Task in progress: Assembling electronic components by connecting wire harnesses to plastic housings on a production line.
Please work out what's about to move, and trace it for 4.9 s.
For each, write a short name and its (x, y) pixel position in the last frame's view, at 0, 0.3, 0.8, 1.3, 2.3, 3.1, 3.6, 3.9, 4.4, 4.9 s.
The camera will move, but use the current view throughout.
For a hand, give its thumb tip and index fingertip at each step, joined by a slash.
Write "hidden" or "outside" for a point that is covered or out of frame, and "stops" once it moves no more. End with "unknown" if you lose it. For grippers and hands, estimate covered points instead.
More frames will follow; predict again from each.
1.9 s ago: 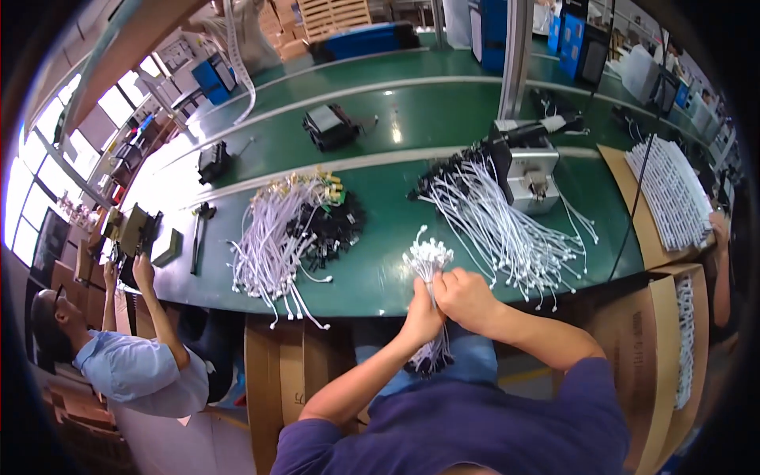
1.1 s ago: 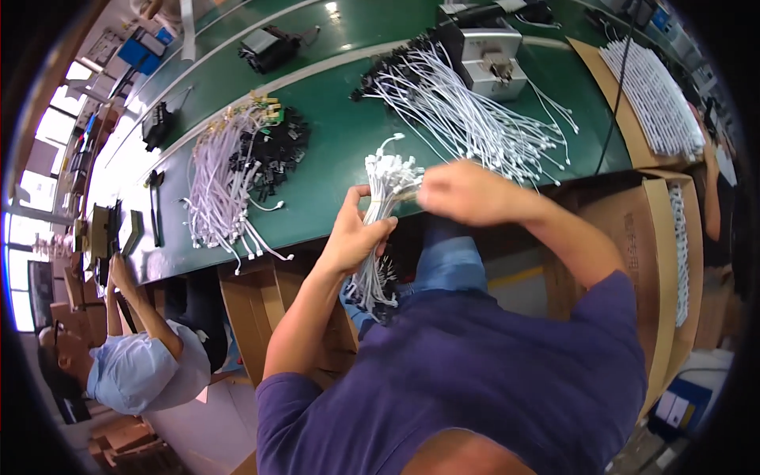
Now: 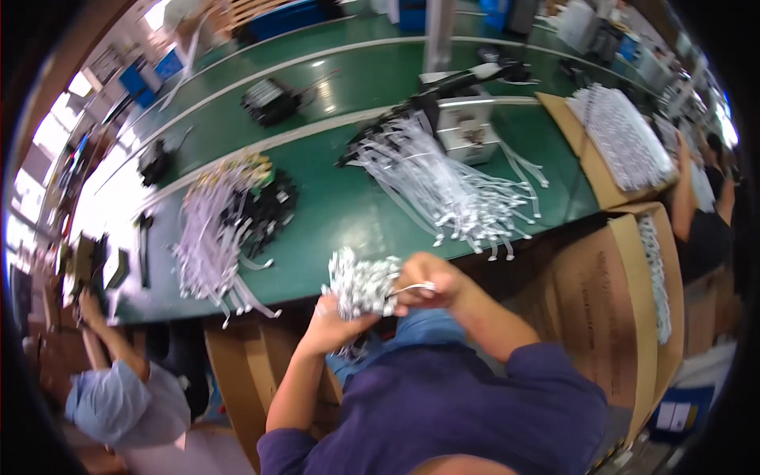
bundle of white wires with black ends: (356, 303) (301, 341) (276, 370) (458, 327) (535, 201) (512, 154) stops
white wire with small sensor board: hidden hidden hidden hidden hidden (567, 147) (352, 223) (353, 223) (346, 231) (333, 206)
small black plastic clip: hidden hidden hidden hidden hidden hidden hidden hidden (306, 212) (328, 223)
left hand: (370, 312)/(363, 283) (294, 338)/(293, 328) (284, 379)/(278, 349) (486, 370)/(490, 361) (425, 278)/(422, 275) (368, 294)/(372, 287) (272, 178)/(275, 174) (272, 163)/(273, 160) (292, 213)/(304, 194) (320, 215)/(325, 213)
right hand: (425, 283)/(424, 298) (402, 316)/(392, 316) (367, 277)/(362, 279) (448, 283)/(412, 307) (512, 152)/(517, 154) (562, 147)/(551, 140) (378, 245)/(367, 239) (389, 248)/(385, 237) (396, 226)/(384, 222) (374, 237)/(375, 232)

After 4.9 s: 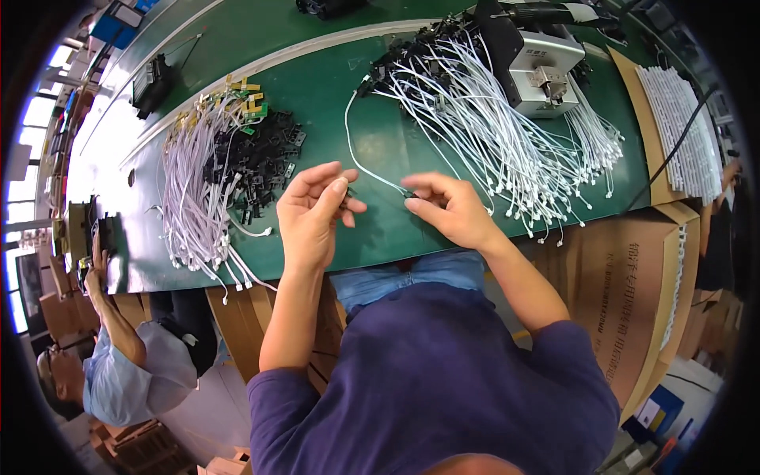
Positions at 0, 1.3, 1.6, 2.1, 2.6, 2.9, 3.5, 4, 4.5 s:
white wire with small sensor board: (355, 160) (385, 149) (375, 147) (375, 146) (379, 152) (372, 143) (453, 308) (467, 287) (557, 283)
small black plastic clip: (348, 190) (405, 200) (402, 201) (403, 199) (410, 196) (414, 195) (461, 266) (481, 239) (579, 224)
black plastic housing with metal fins and red wire: (327, 6) (327, 6) (327, 6) (327, 6) (327, 6) (327, 6) (327, 6) outside (294, 21)
left hand: (337, 179)/(343, 174) (400, 212)/(394, 159) (396, 213)/(389, 157) (389, 209)/(419, 155) (392, 215)/(429, 176) (405, 209)/(415, 182) outside/(336, 4) outside (231, 33)/(260, 13)
right hand: (409, 206)/(409, 197) (425, 237)/(420, 205) (423, 238)/(418, 207) (421, 238)/(415, 207) (414, 235)/(403, 207) (414, 208)/(430, 190) (462, 276)/(459, 254) (473, 249)/(477, 221) (582, 235)/(568, 195)

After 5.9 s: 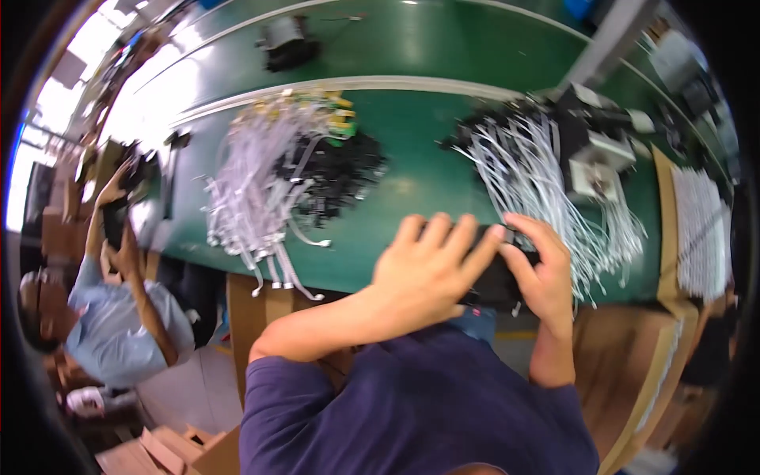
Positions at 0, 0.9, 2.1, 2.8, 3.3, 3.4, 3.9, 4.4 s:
white wire with small sensor board: hidden hidden (533, 238) (548, 216) (548, 216) (548, 216) (548, 216) hidden
black plastic housing with metal fins and red wire: (481, 271) (455, 256) (494, 262) (527, 256) (531, 251) (532, 250) (526, 249) (496, 256)
black electric screwdriver: (623, 120) (623, 120) (623, 120) (623, 120) (697, 152) (683, 172) (653, 170) (601, 170)
left hand: (451, 300)/(488, 224) (329, 128)/(332, 122) (459, 245)/(479, 231) (457, 239)/(482, 222) (457, 233)/(476, 219) (456, 232)/(476, 216) (454, 232)/(476, 216) (458, 238)/(483, 220)
right hand: (506, 247)/(509, 218) (501, 231)/(505, 206) (498, 223)/(495, 196) (635, 132)/(642, 139) (717, 166)/(698, 129) (713, 187)/(683, 138) (681, 173)/(642, 133) unknown

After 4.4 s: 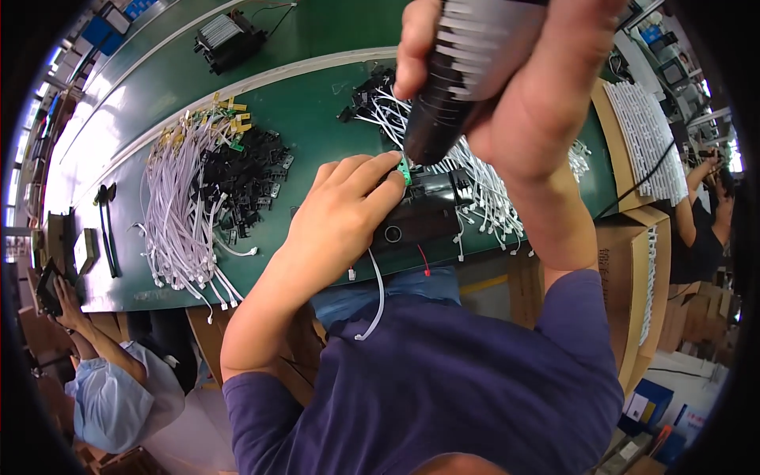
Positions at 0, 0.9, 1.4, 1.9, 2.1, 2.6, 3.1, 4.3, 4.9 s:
black plastic housing with metal fins and red wire: (410, 211) (415, 211) (426, 215) (432, 234) (434, 237) (442, 235) (439, 222) (415, 235) (407, 220)
green circuit board with white cable: (404, 173) (404, 174) (408, 178) (415, 200) (418, 205) (422, 205) (416, 199) (398, 210) (396, 195)
black electric screwdriver: (469, 65) (423, 70) (467, 50) (530, 111) (524, 121) (482, 215) (451, 219) (551, 38) (538, 43)
left hand: (376, 204)/(396, 178) (386, 208)/(396, 185) (389, 214)/(399, 192) (396, 236)/(406, 215) (398, 240)/(408, 219) (404, 243)/(411, 222) (407, 238)/(409, 224) (380, 224)/(370, 157) (377, 208)/(367, 138)

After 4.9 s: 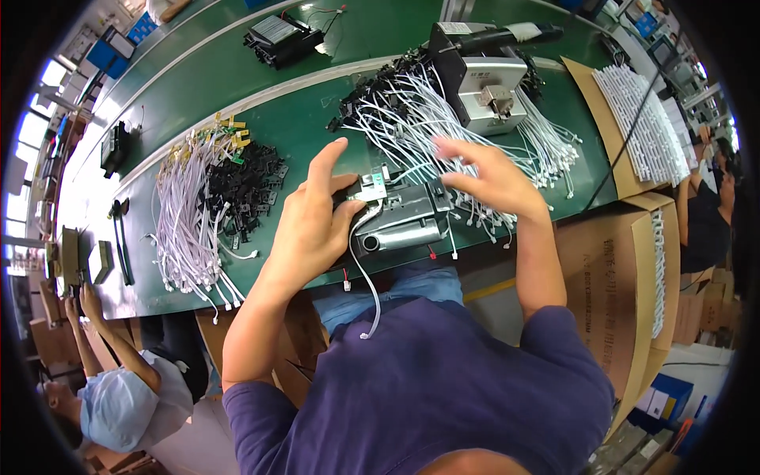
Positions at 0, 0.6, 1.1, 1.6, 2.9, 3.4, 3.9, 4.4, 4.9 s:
white wire with small sensor board: (416, 169) (426, 149) (412, 172) hidden hidden hidden hidden hidden hidden
black plastic housing with metal fins and red wire: (392, 216) (389, 205) (382, 209) hidden (242, 43) stops
green circuit board with white cable: (372, 189) (374, 169) (354, 147) hidden hidden hidden hidden hidden hidden
white wire with small sensor board: hidden hidden hidden hidden hidden hidden (582, 91) (430, 190) (360, 227)
small black plastic clip: hidden hidden hidden hidden hidden hidden hidden (379, 182) (310, 258)
left hand: (356, 202)/(340, 139) (374, 243)/(372, 136) (340, 254)/(329, 77) (163, 171)/(165, 169) (261, 171)/(261, 148) (287, 179)/(282, 168) (311, 174)/(307, 165) (381, 188)/(359, 154) (317, 261)/(289, 239)
right hand: (452, 161)/(443, 138) (448, 170)/(443, 167) (441, 245)/(399, 159) (185, 13)/outside (454, 168)/(447, 157) (530, 94)/(531, 96) (577, 62)/(576, 68) (451, 172)/(451, 171) (391, 198)/(380, 200)

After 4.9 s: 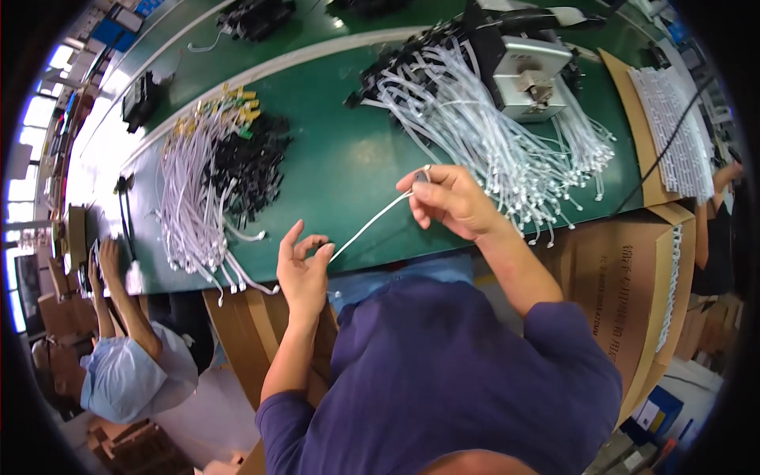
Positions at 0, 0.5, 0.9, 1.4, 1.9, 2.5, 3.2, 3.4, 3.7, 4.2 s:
white wire with small sensor board: (378, 217) (367, 253) (360, 256) (383, 218) (365, 219) (379, 231) (395, 244) (393, 255) (395, 248) (398, 236)
small black plastic clip: (322, 243) (332, 252) (351, 234) (370, 215) (389, 215) (406, 213) (425, 211) (409, 238) hidden hidden
black plastic housing with metal fins and red wire: (368, 6) (368, 6) (368, 6) (368, 6) (368, 6) (368, 6) (368, 6) (368, 6) outside outside
left hand: (329, 247)/(301, 222) (346, 265)/(311, 223) (368, 209)/(363, 201) (380, 221)/(383, 202) (391, 226)/(379, 171) (377, 215)/(399, 175) (417, 221)/(430, 161) (401, 23)/(387, 19) outside outside
right hand: (414, 188)/(401, 188) (406, 220)/(402, 202) (399, 228)/(395, 211) (408, 240)/(404, 217) (412, 247)/(401, 217) (397, 251)/(384, 218) (409, 223)/(419, 221) (402, 247)/(413, 239) (397, 246)/(398, 223) (414, 231)/(410, 205)

